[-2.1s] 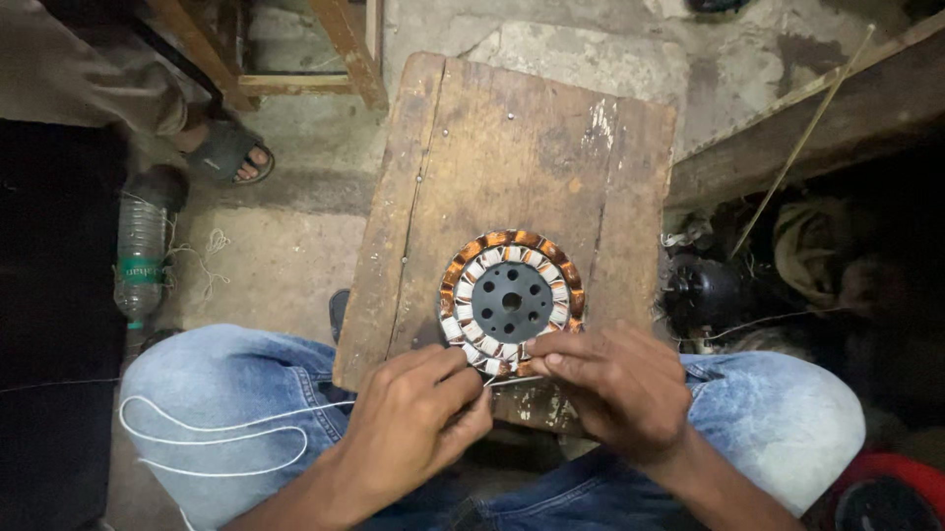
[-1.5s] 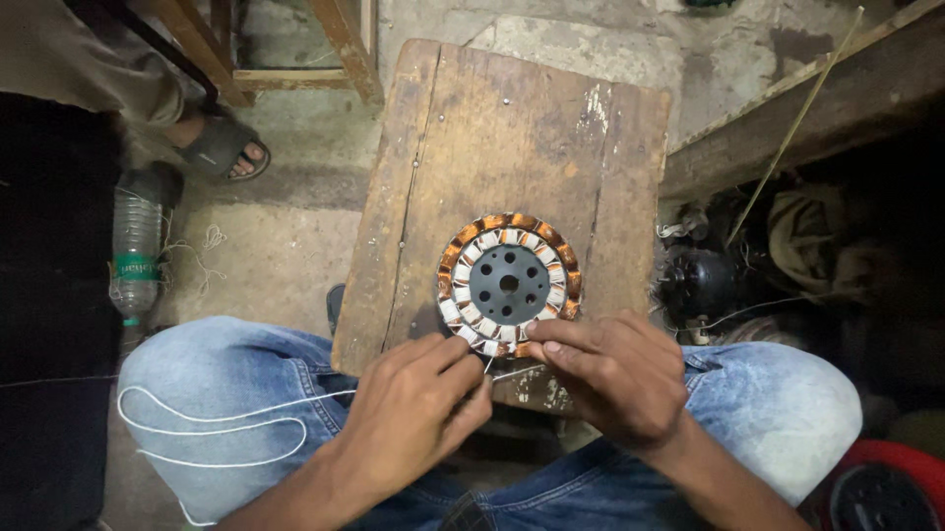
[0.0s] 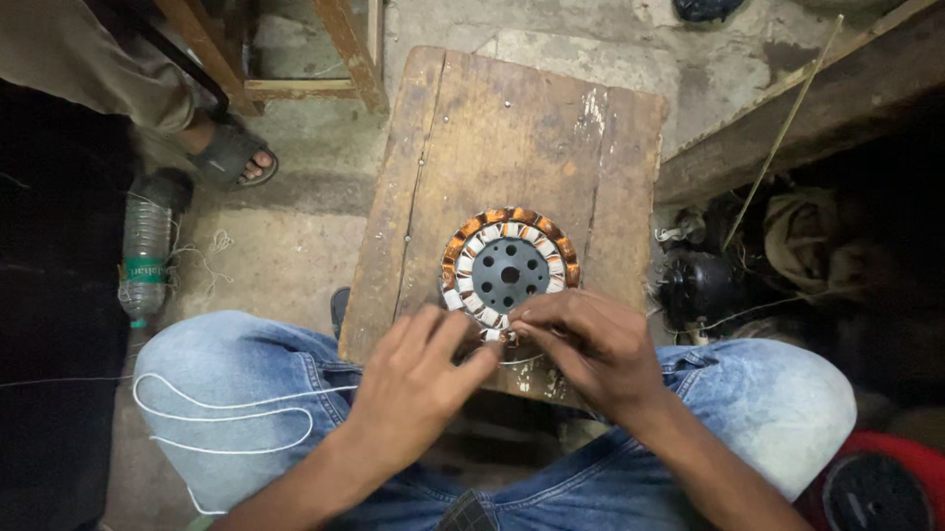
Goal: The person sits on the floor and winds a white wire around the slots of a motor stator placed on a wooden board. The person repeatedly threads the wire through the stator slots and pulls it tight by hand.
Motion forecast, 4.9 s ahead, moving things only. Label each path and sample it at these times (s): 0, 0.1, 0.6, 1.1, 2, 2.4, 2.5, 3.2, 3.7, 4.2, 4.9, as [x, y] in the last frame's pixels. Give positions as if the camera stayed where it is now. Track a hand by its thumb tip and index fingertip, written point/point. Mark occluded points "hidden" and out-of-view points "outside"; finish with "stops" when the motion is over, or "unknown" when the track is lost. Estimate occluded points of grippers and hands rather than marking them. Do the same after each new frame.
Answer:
white wire: [351, 388] [355, 382] [480, 392] [449, 388] [514, 409] [490, 355] [502, 410] [521, 359] [493, 365] [503, 390] [490, 349]
left hand: [475, 373]/[483, 349] [481, 380]/[497, 351] [490, 434]/[510, 398] [480, 397]/[511, 389] [489, 377]/[503, 392] [500, 381]/[506, 389] [503, 380]/[502, 378] [520, 417]/[517, 416] [512, 425]/[507, 416] [472, 370]/[482, 354] [491, 376]/[499, 354]
right hand: [524, 331]/[529, 320] [522, 331]/[529, 317] [489, 486]/[471, 467] [503, 511]/[496, 491] [524, 507]/[523, 486] [494, 466]/[490, 455] outside/[527, 518] [518, 384]/[523, 350] [523, 396]/[535, 369] [533, 492]/[521, 467] [512, 386]/[508, 365]

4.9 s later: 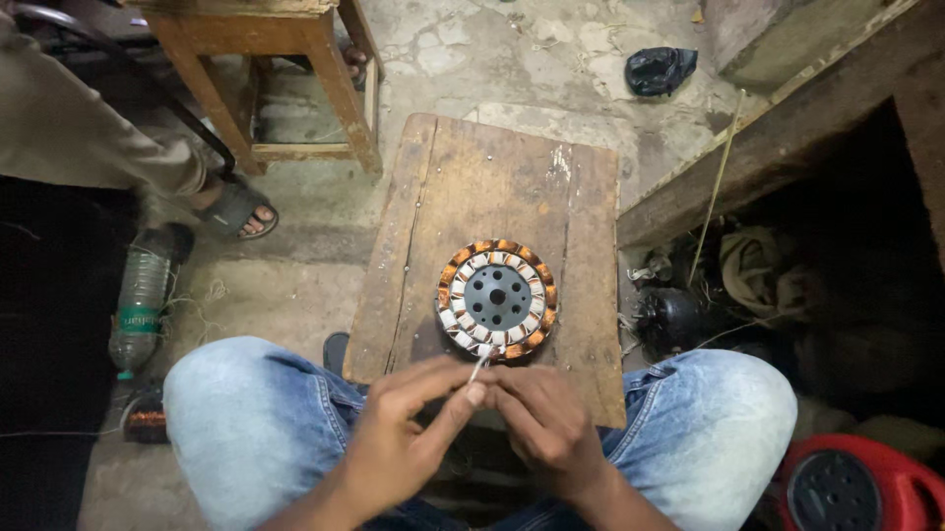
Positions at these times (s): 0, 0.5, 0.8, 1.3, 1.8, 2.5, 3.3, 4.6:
white wire: [477, 369] [483, 332] [480, 319] [489, 334] [470, 431] [486, 415] [476, 454] [475, 379]
left hand: [478, 390]/[484, 371] [454, 339]/[459, 318] [452, 379]/[479, 346] [457, 377]/[488, 341] [444, 368]/[484, 342] [440, 362]/[477, 337] [470, 519]/[468, 487] [432, 392]/[447, 395]
right hand: [498, 405]/[494, 384] [495, 339]/[499, 327] [496, 331]/[503, 324] [508, 347]/[527, 338] [488, 488]/[493, 459] [492, 462]/[496, 451] [594, 523]/[592, 511] [536, 382]/[536, 365]

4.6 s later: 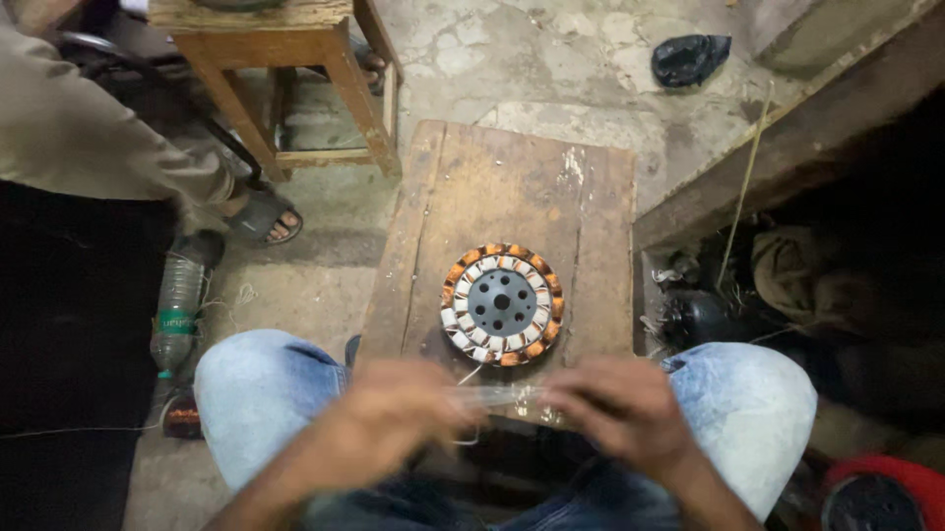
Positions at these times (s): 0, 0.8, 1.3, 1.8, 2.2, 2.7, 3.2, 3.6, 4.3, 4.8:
white wire: [487, 394] [400, 254] [451, 290] [520, 363] [542, 382] [461, 391] [511, 390] [502, 378] [493, 377] [493, 381]
left hand: [442, 407]/[458, 410] [212, 209]/[257, 227] [436, 338]/[437, 303] [486, 397]/[486, 385] [524, 444]/[491, 437] [509, 395]/[494, 363] [502, 376]/[502, 370] [484, 358]/[476, 349] [471, 394]/[458, 384] [469, 401]/[454, 391]
right hand: [551, 397]/[550, 380] [573, 318]/[568, 303] [551, 364]/[547, 349] [578, 331]/[571, 307] [581, 340]/[568, 314] [544, 376]/[534, 354] [540, 371]/[542, 352] [551, 364]/[556, 354] [536, 359]/[539, 349] [528, 364]/[537, 357]

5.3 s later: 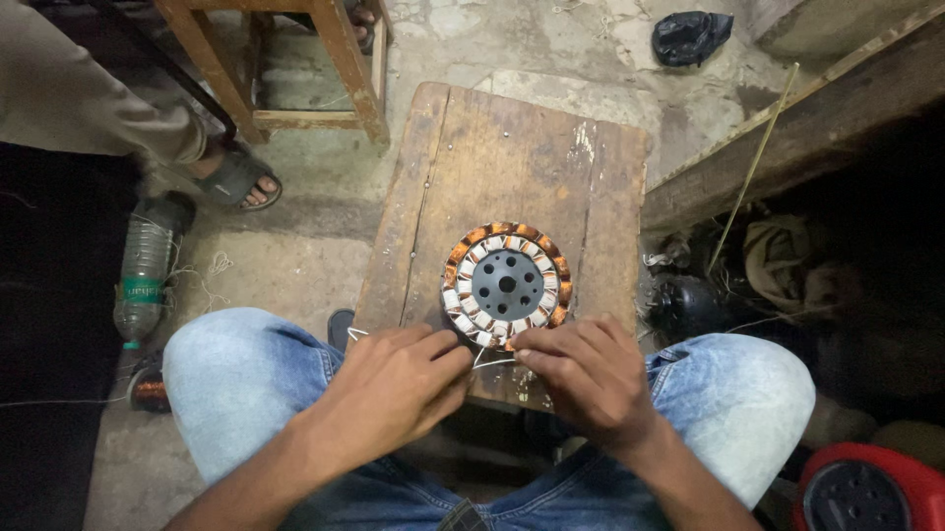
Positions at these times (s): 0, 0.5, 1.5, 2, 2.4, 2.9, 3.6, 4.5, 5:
white wire: [487, 363] [485, 364] [492, 356] [502, 376] [492, 406] [475, 372] [472, 392] [438, 388] [429, 360]
left hand: [463, 388]/[452, 373] [456, 390]/[449, 375] [442, 360]/[474, 323] [468, 383]/[481, 361] [483, 462]/[482, 444] [465, 403]/[478, 396] [458, 426]/[462, 428] [361, 483]/[394, 484] [308, 436]/[352, 452]
right hand: [530, 364]/[529, 353] [536, 381]/[528, 361] [512, 335]/[512, 319] [516, 338]/[513, 317] [527, 392]/[517, 373] [500, 517]/[488, 504] [493, 391]/[504, 370] [478, 403]/[491, 376] [498, 464]/[504, 449]

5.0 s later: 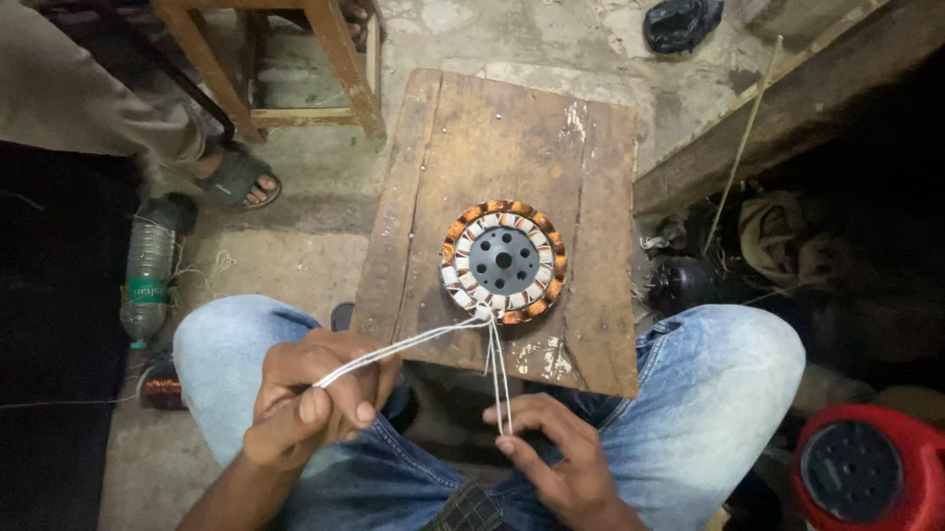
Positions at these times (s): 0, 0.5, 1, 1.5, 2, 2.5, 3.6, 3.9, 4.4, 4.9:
white wire: [428, 336] [431, 354] [483, 398] [471, 418] [485, 428] [495, 419] [488, 418] [485, 385] [481, 385] [460, 388]
left hand: [313, 402]/[356, 418] [326, 425]/[373, 438] [476, 417]/[457, 376] outside [475, 489]/[496, 460] outside [459, 388]/[462, 360] [481, 342]/[503, 306] [463, 337]/[481, 294] [461, 335]/[493, 305]
right hand: [500, 440]/[505, 426] [466, 434]/[456, 418] outside outside/[491, 505] outside [516, 408]/[491, 382] [477, 400]/[461, 397] [473, 400]/[455, 406] [469, 403]/[452, 403] [449, 409]/[449, 405]

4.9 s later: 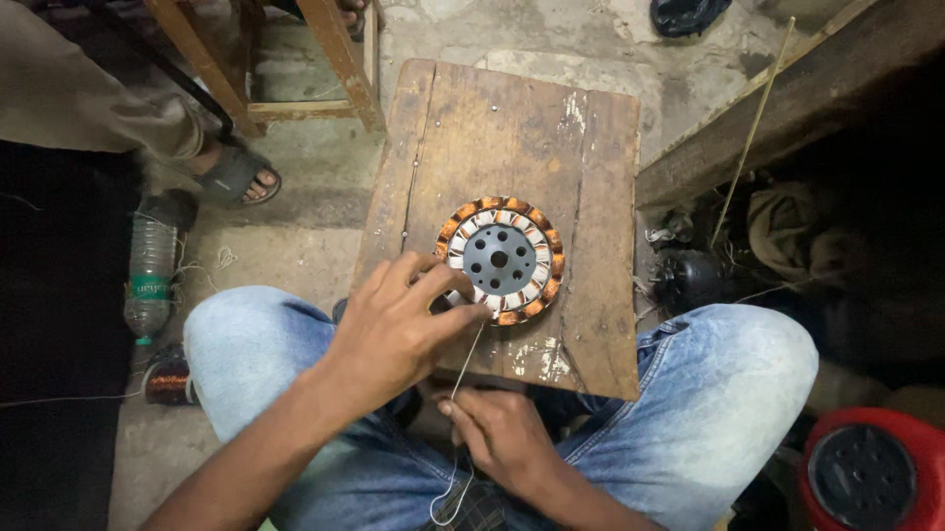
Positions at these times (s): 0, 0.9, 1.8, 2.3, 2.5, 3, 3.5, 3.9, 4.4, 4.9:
white wire: [456, 388] [431, 398] [475, 389] [407, 317] [486, 370] [412, 302] [402, 204] [355, 269] [500, 304] [389, 315]
left hand: [454, 337]/[486, 306] [458, 340]/[479, 310] [458, 443]/[445, 374] [223, 275]/[203, 242] [465, 407]/[468, 325] [376, 277]/[357, 244] [249, 151]/[241, 136] [483, 308]/[488, 297] [446, 334]/[443, 337] [547, 404]/[523, 365]
right hand: [445, 409]/[445, 405] [434, 446]/[427, 446] [537, 429]/[539, 428] [591, 382]/[583, 366] [528, 384]/[522, 368] [555, 330]/[551, 317] [595, 267]/[596, 255] [547, 309]/[545, 297] [604, 243]/[608, 220] [570, 292]/[557, 271]

